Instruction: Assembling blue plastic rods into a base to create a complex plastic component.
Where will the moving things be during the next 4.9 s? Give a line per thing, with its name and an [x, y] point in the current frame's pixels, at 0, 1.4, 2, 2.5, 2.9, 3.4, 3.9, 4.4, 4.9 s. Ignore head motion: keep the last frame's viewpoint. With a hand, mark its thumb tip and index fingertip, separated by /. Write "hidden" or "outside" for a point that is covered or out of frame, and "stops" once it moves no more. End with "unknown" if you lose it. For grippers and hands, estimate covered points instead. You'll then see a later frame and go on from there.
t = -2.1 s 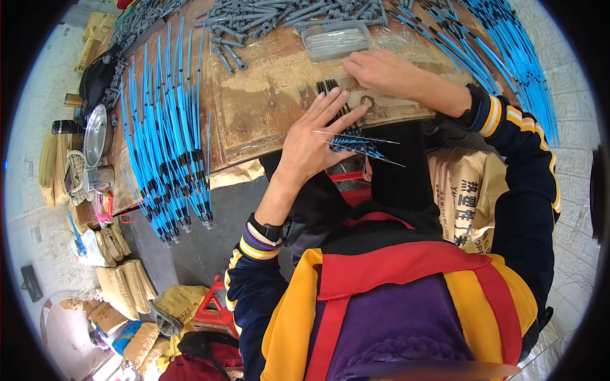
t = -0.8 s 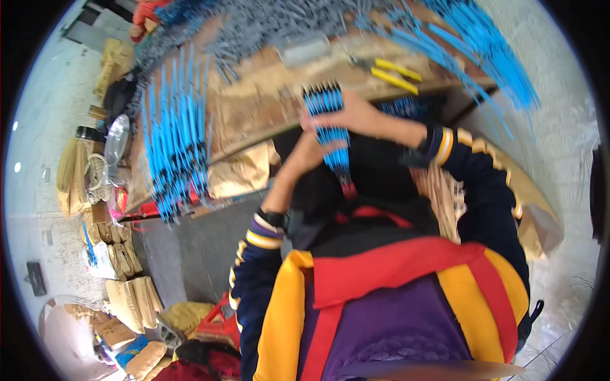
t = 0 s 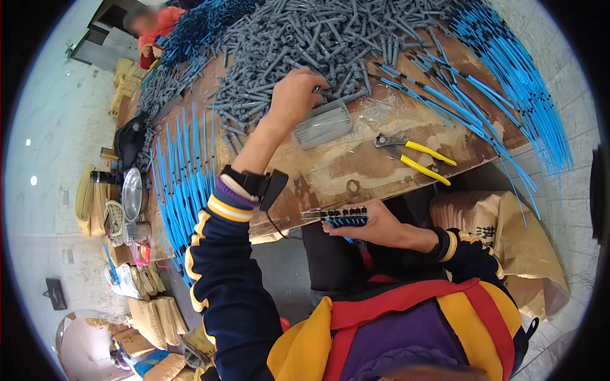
gray notched plastic hub: [317, 89] [298, 187] [301, 182] [299, 188] [295, 188] [292, 192] [288, 191] [292, 191] [293, 189]
left hand: [318, 90]/[322, 81] [292, 198]/[287, 169] [293, 194]/[296, 176] [292, 205]/[289, 180] [305, 202]/[286, 180] [302, 203]/[283, 192] [298, 203]/[281, 185] stops
right hand: [338, 234]/[329, 221] [329, 226]/[320, 213] [328, 222]/[321, 210] [326, 221]/[319, 211] [323, 221]/[318, 212] [322, 223]/[318, 215] [331, 218]/[334, 196] [331, 216]/[332, 203] [330, 213]/[333, 202]

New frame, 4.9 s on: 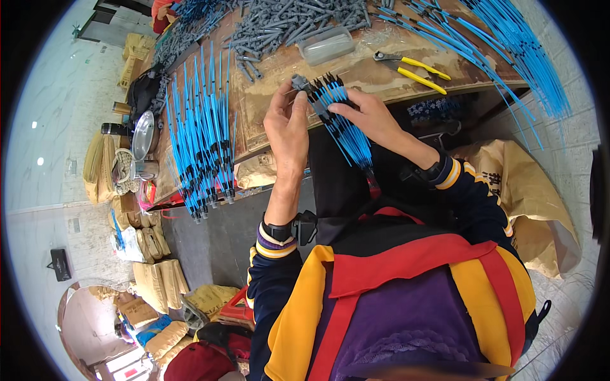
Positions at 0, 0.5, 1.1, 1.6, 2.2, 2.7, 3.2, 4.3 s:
bundle of blue rods with black joints: [341, 122] [340, 121] [338, 117] [326, 121] [328, 124] [327, 136] [325, 140] [323, 141]
gray notched plastic hub: [299, 83] [300, 82] [297, 76] [284, 85] [288, 89] [284, 98] [281, 98] [276, 106]
left hand: [303, 94]/[291, 80] [305, 93]/[293, 80] [295, 91]/[293, 76] [281, 97]/[282, 80] [284, 100]/[287, 81] [293, 107]/[287, 96] [284, 107]/[293, 96] [285, 107]/[288, 96]
right hand: [333, 107]/[336, 104] [334, 106]/[336, 103] [329, 103]/[326, 101] [317, 105]/[324, 111] [319, 113]/[324, 120] [313, 123]/[320, 125] [312, 127]/[322, 133] [309, 132]/[316, 128]

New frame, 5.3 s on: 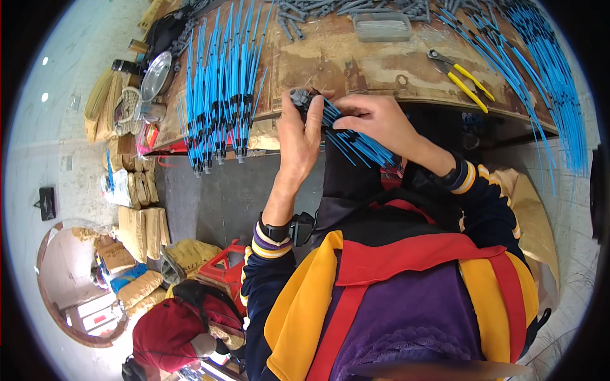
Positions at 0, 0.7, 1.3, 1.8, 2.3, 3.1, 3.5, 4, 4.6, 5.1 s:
bundle of blue rods with black joints: [347, 133] [347, 132] [348, 136] [365, 127] [365, 131] [361, 138] [361, 140] [358, 136] [360, 129] [356, 124]
gray notched plastic hub: [299, 96] [311, 94] [305, 108] [342, 95] [347, 95] [336, 106] [339, 105] [331, 103] [338, 96] [338, 89]
yellow-handled pliers: [458, 76] [458, 76] [458, 76] [462, 74] [404, 94] [407, 97] [382, 83] [377, 76] [385, 82] [389, 88]
left hand: [323, 99]/[317, 94] [342, 111]/[333, 94] [332, 108]/[329, 105] [366, 101]/[358, 96] [366, 101]/[356, 97] [360, 112]/[355, 107] [363, 114]/[355, 110] [360, 112]/[353, 107] [363, 106]/[356, 101] [363, 103]/[357, 95]
right hand: [339, 122]/[336, 113] [346, 120]/[342, 109] [391, 122]/[398, 116] [449, 81]/[449, 69] [433, 100]/[394, 68] [420, 98]/[390, 68] [404, 82]/[360, 67] [392, 79]/[352, 67] [414, 85]/[377, 68] [407, 105]/[394, 67]

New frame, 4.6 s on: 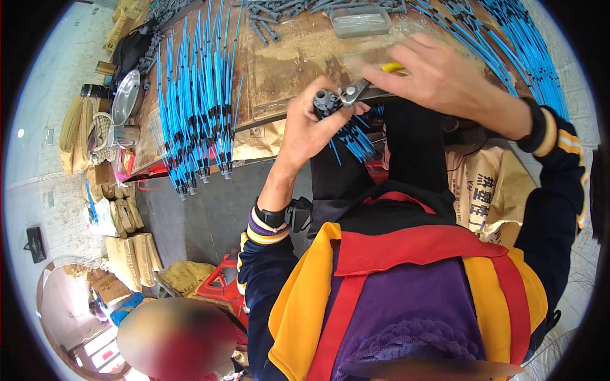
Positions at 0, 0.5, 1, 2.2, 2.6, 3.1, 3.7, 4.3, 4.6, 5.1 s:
bundle of blue rods with black joints: [351, 131] [346, 126] [343, 118] [349, 135] [354, 137] [344, 125] [338, 140] [343, 143] [336, 145] [338, 149]
gray notched plastic hub: [324, 99] [323, 92] [319, 82] [320, 109] [328, 102] [302, 93] [310, 108] [350, 92] [344, 95] [350, 101]
yellow-handled pliers: [374, 80] [379, 85] [388, 87] [379, 113] [392, 102] [380, 100] [374, 111] [409, 110] [410, 114] [409, 125]
left hand: [351, 107]/[343, 103] [351, 104]/[344, 96] [345, 93]/[345, 74] [350, 126]/[347, 113] [365, 119]/[364, 101] [345, 103]/[333, 91] [353, 126]/[344, 98] [380, 122]/[378, 93] [373, 120]/[368, 87] [375, 128]/[369, 92]
right hand: [401, 80]/[364, 66] [399, 102]/[382, 63] [396, 107]/[388, 85] [390, 120]/[406, 130] [406, 120]/[422, 126] [386, 110]/[374, 96] [398, 142]/[377, 122] [424, 126]/[406, 96] [435, 137]/[417, 124] [427, 142]/[412, 127]

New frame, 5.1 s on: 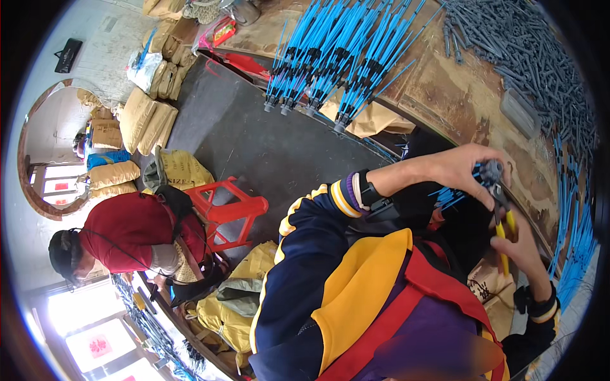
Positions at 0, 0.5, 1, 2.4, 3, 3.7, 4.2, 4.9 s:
bundle of blue rods with black joints: [454, 193] [454, 181] [458, 184] [457, 195] [517, 212] [446, 195] [450, 202] [461, 235]
gray notched plastic hub: [491, 170] [450, 134] [457, 139] [460, 128] hidden hidden hidden hidden
yellow-handled pliers: [503, 219] [486, 181] [496, 192] hidden [536, 179] stops
left hand: [491, 205]/[506, 178] [470, 174]/[473, 150] [474, 181]/[466, 162] [497, 149]/[482, 138] [402, 71]/[415, 91] [435, 200]/[443, 190] [443, 213]/[446, 209] [469, 217]/[460, 226]
right hand: [503, 240]/[500, 220] [481, 193]/[481, 200] [492, 198]/[495, 219] [518, 202]/[525, 188] [493, 213]/[504, 182] [458, 227]/[460, 215] [458, 230]/[467, 207] [474, 242]/[467, 233]

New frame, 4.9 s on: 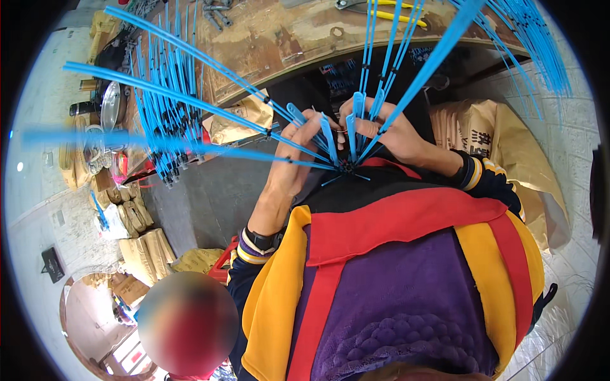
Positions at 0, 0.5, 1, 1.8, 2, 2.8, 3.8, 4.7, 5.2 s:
bundle of blue rods with black joints: [334, 133] [343, 135] [360, 101] [303, 93] [313, 87] [322, 109] [337, 136] [332, 152] [331, 156]
gray plastic runner tube: hidden hidden hidden hidden outside [321, 33] [332, 129] [330, 144] [328, 151]
left hand: [316, 115]/[327, 127] [325, 139]/[336, 131] [357, 135]/[361, 123] [305, 120]/[312, 106] [312, 114]/[320, 102] [325, 134]/[327, 114] [333, 155]/[330, 130] [331, 158]/[323, 142] [325, 162]/[317, 136]
right hand: [352, 125]/[343, 124] [363, 125]/[352, 122] [378, 127]/[368, 115] outside outside [329, 35]/[320, 27] [329, 121]/[327, 123] [329, 134]/[331, 133] [324, 146]/[328, 139]

